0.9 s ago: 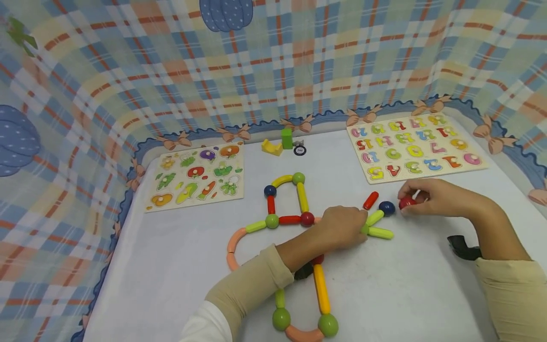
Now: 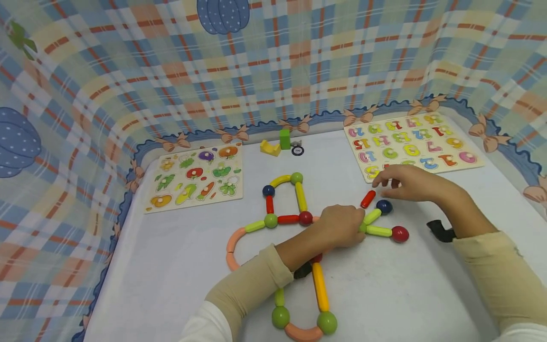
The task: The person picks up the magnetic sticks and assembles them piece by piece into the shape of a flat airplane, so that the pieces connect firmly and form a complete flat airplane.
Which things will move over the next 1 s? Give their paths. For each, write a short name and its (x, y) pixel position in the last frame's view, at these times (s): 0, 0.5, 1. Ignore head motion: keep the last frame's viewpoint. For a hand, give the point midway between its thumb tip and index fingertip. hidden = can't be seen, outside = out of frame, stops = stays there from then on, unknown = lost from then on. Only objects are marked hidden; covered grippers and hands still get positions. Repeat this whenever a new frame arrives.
short red magnetic stick: (368, 199) (381, 176) (396, 215)
right hand: (377, 196) (377, 184) (393, 211)

